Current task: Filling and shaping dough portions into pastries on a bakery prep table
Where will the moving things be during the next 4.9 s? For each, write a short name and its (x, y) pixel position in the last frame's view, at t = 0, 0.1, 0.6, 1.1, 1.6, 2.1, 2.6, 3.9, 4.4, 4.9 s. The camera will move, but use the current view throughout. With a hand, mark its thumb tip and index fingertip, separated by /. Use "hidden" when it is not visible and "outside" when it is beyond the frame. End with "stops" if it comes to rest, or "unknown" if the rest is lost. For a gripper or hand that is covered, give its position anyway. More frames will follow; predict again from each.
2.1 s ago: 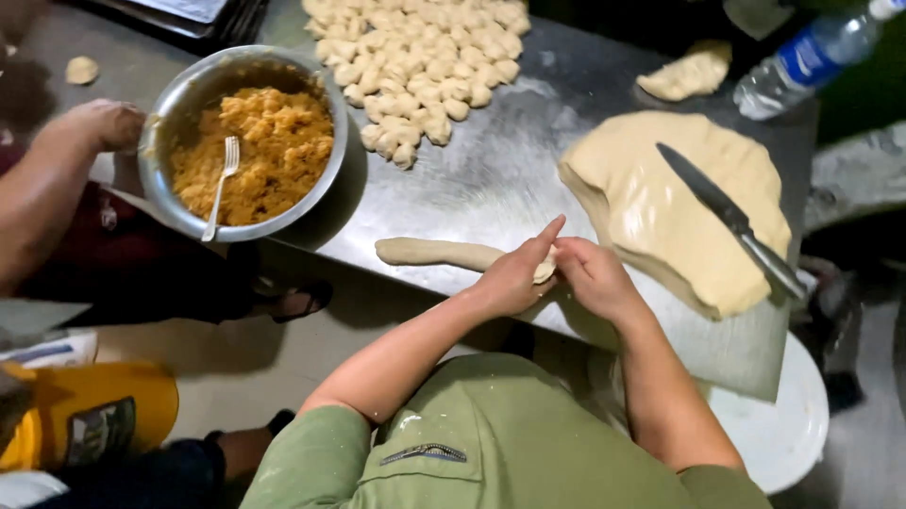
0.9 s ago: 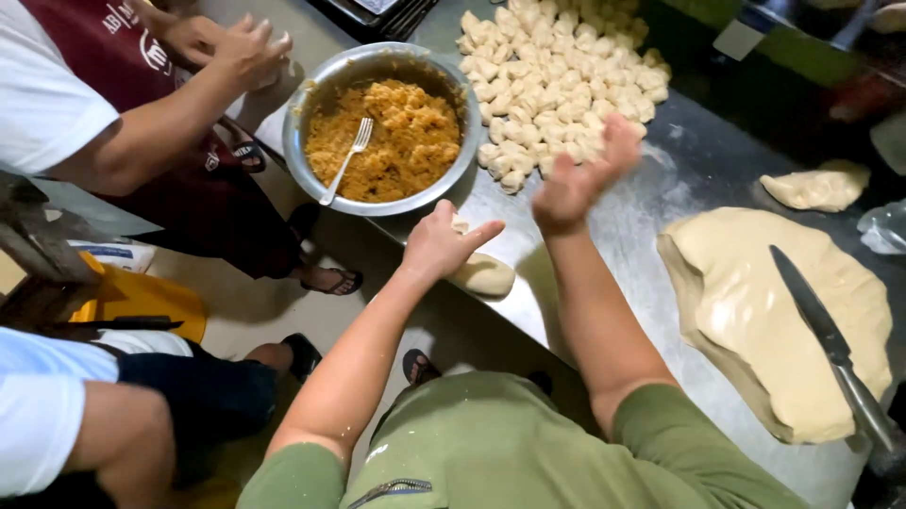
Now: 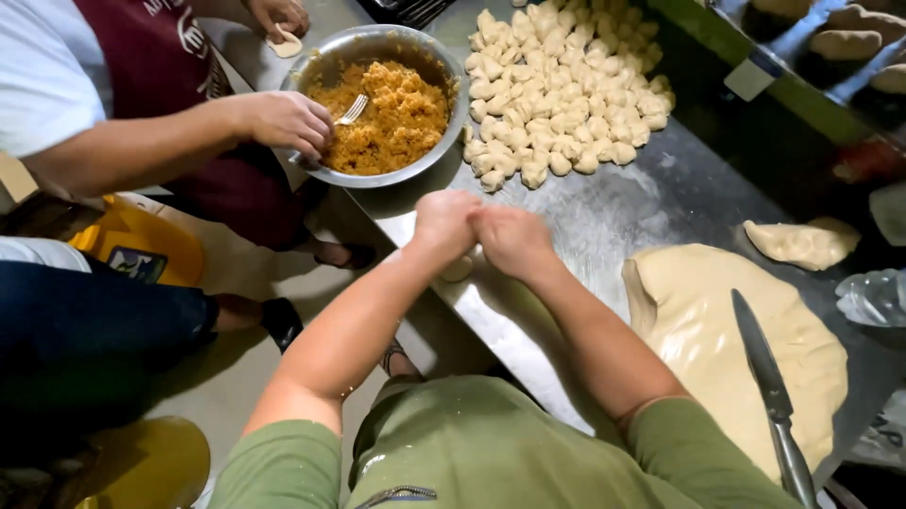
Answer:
rolled dough rope: (457, 264) (444, 262) (425, 244) (447, 239) (480, 258) (471, 272) (437, 270) (456, 276) (460, 271) (432, 245)
left hand: (476, 215)/(472, 221) (452, 213)/(445, 214) (431, 206)/(425, 200) (459, 214)/(459, 187) (497, 269)/(493, 231) (497, 291)/(506, 257) (449, 258)/(461, 230) (465, 282)/(484, 242) (507, 299)/(509, 285) (489, 214)/(482, 224)
right hand: (471, 220)/(482, 235) (464, 250)/(470, 262) (449, 173)/(457, 171) (458, 225)/(465, 206) (501, 268)/(502, 264) (518, 289)/(516, 290) (470, 335)/(474, 341) (464, 327)/(465, 321) (518, 287)/(515, 275) (482, 229)/(502, 240)

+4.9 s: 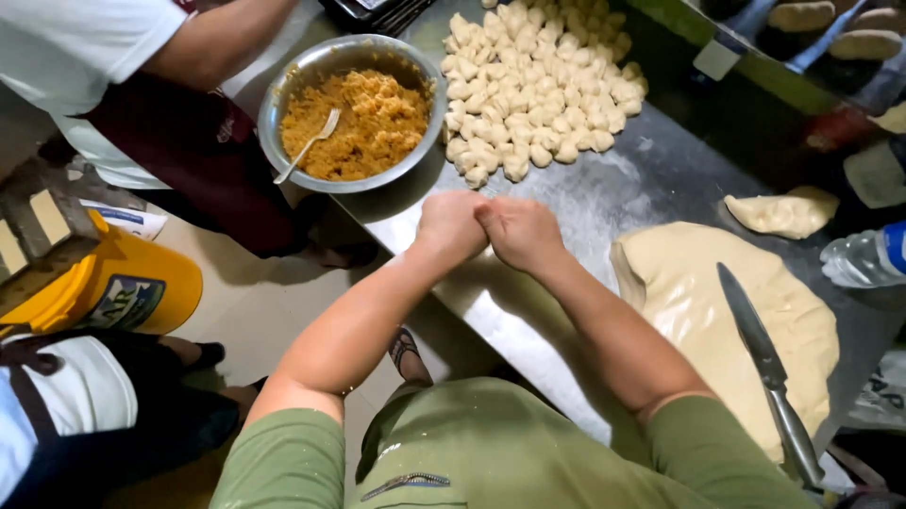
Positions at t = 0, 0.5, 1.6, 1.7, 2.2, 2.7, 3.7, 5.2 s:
rolled dough rope: (430, 241) (397, 214) (434, 232) (440, 241) (422, 239) (406, 225) (420, 231) (413, 215)
left hand: (483, 208)/(478, 219) (427, 169)/(405, 129) (480, 198)/(448, 168) (460, 207)/(445, 147) (476, 200)/(473, 215) (450, 202)/(429, 178) (476, 189)/(434, 187) (436, 219)/(429, 163)
right hand: (477, 221)/(498, 231) (426, 29)/(434, 17) (512, 57)/(535, 1) (479, 119)/(474, 86) (457, 185)/(480, 212) (485, 40)/outside (559, 146)/(576, 165) (413, 204)/(414, 194)

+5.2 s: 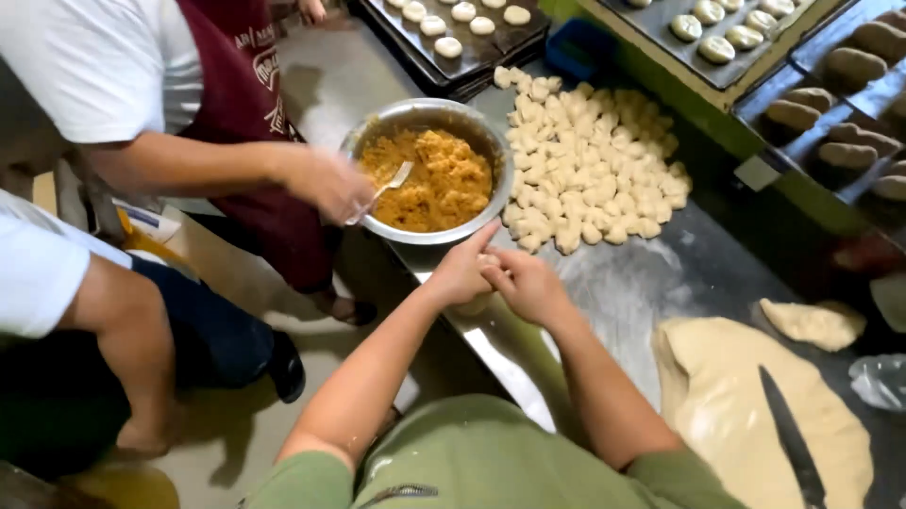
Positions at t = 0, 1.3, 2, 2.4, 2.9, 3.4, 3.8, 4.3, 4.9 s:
rolled dough rope: (481, 280) (467, 269) (466, 280) (490, 278) (435, 229) (419, 243) (419, 217) (419, 186) (414, 202)
left hand: (501, 287)/(501, 232) (474, 288)/(475, 280) (497, 305)/(465, 267) (496, 297)/(486, 275) (435, 233)/(425, 238) (417, 260)/(422, 204) (474, 262)/(466, 260) (436, 198)/(404, 187) (418, 219)/(424, 174)
right hand: (488, 272)/(487, 261) (474, 270)/(462, 255) (524, 193)/(534, 207) (511, 281)/(500, 259) (402, 322)/(405, 323) (432, 247)/(431, 232) (478, 236)/(480, 221) (436, 310)/(457, 298) (413, 206)/(413, 187)

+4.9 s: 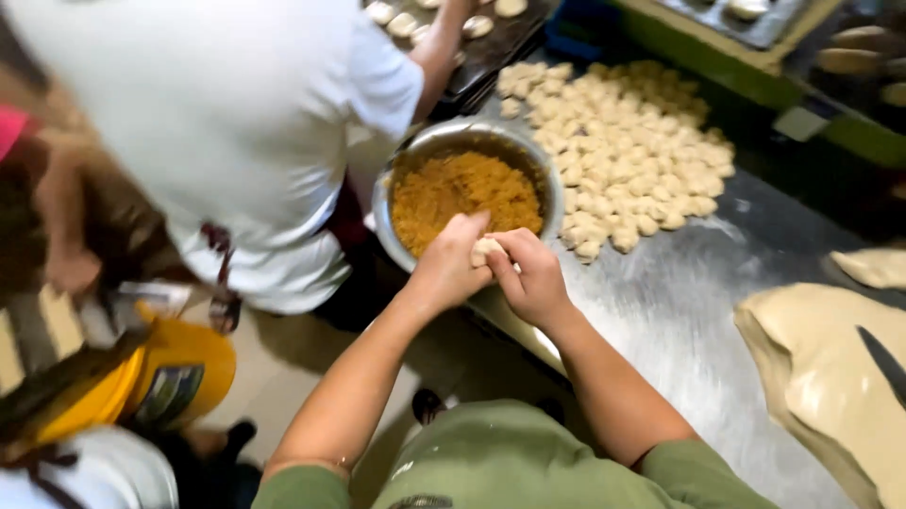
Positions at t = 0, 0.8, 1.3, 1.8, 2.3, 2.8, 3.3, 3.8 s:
rolled dough rope: (484, 252) (457, 254) (496, 428) outside outside outside outside (472, 462)
small dough ball: hidden hidden (509, 333) (492, 485) outside outside (524, 495) (691, 191)
left hand: (488, 267)/(483, 218) (468, 251)/(448, 259) (509, 377)/(496, 350) outside outside outside outside/(503, 507) (476, 442)/(473, 423)
right hand: (488, 259)/(483, 239) (541, 262)/(539, 239) (501, 343)/(488, 329) (489, 503)/(504, 486) outside outside outside/(512, 488) (691, 213)/(697, 201)

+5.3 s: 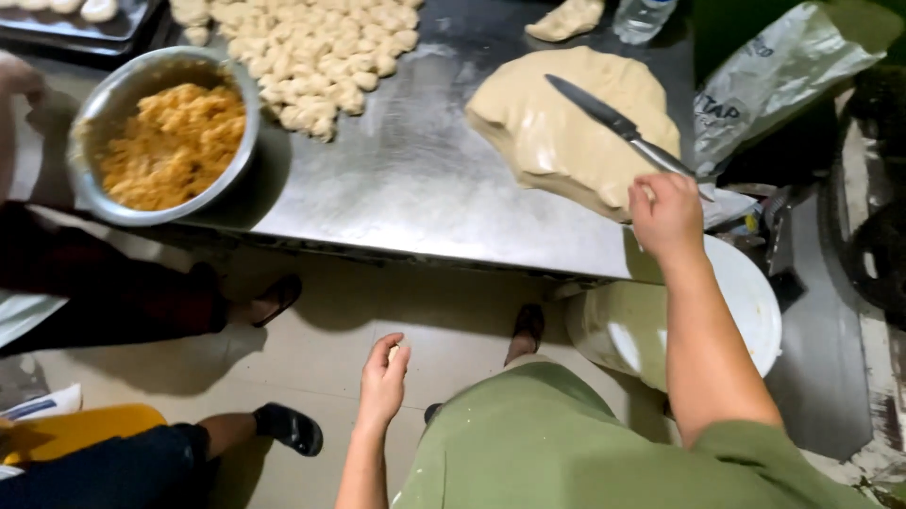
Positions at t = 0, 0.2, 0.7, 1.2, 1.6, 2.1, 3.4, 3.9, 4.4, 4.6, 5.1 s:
rolled dough rope: (395, 351) (429, 315) hidden hidden hidden hidden hidden hidden hidden hidden hidden
steel kitchen knife: (627, 131) (612, 128) (605, 158) (617, 173) (539, 122) (523, 137) (610, 275) (613, 293) (662, 286) (672, 289) (702, 312)
thick cut dough strip: hidden hidden hidden hidden hidden (511, 150) (449, 21) outside stops
left hand: (405, 347)/(403, 338) (429, 322)/(423, 301) (517, 146)/(495, 141) (494, 111)/(481, 99) (496, 109)/(467, 83) (489, 133)/(480, 120) outside (498, 76)/(476, 45) (591, 215)/(587, 165) (600, 208)/(584, 157) (663, 132)/(634, 90)
right hand: (630, 187)/(634, 183) (641, 160)/(654, 143) (637, 169)/(643, 159) (619, 177)/(609, 178) (525, 116)/(541, 119) (535, 130)/(545, 147) (635, 292)/(637, 294) (609, 299)/(612, 310) (663, 300)/(661, 306) (680, 309)/(678, 315) (720, 321)/(717, 336)

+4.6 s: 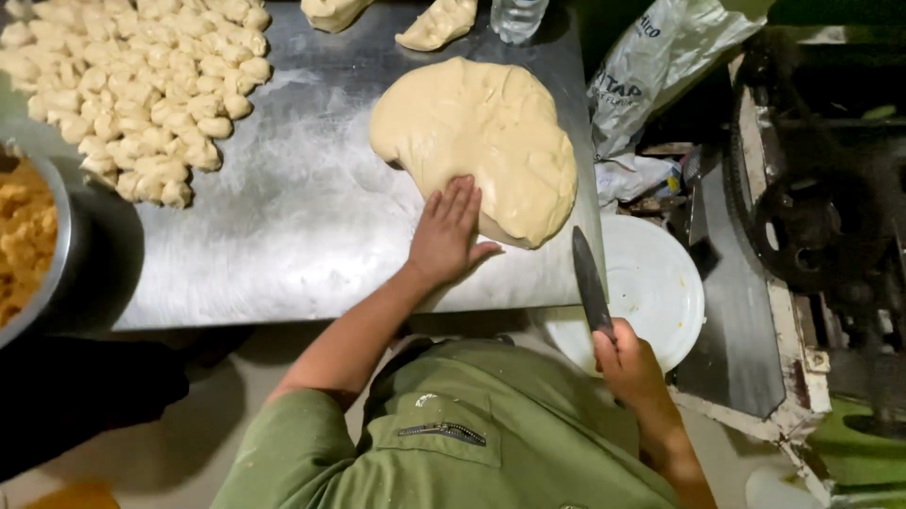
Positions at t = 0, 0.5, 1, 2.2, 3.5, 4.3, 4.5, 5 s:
steel kitchen knife: (595, 300) (636, 318) (664, 315) (609, 322) (644, 278) (676, 286) (665, 274) (631, 269)
large dough slab: (476, 147) (467, 154) (468, 150) (473, 155) (457, 154) (453, 163) (450, 159) (463, 160)
left hand: (502, 248)/(477, 194) (553, 160)/(519, 112) (504, 124)/(472, 81) (486, 148)/(456, 97) (615, 165)/(577, 93) (544, 187)/(492, 162) (594, 206)/(560, 156) (561, 256)/(535, 196)
right hand: (598, 337)/(597, 340) (637, 341)/(637, 355) (656, 342)/(648, 358) (596, 350)/(592, 367) (645, 290)/(638, 310) (672, 309)/(671, 321) (666, 297)/(664, 310) (635, 291)/(631, 304)

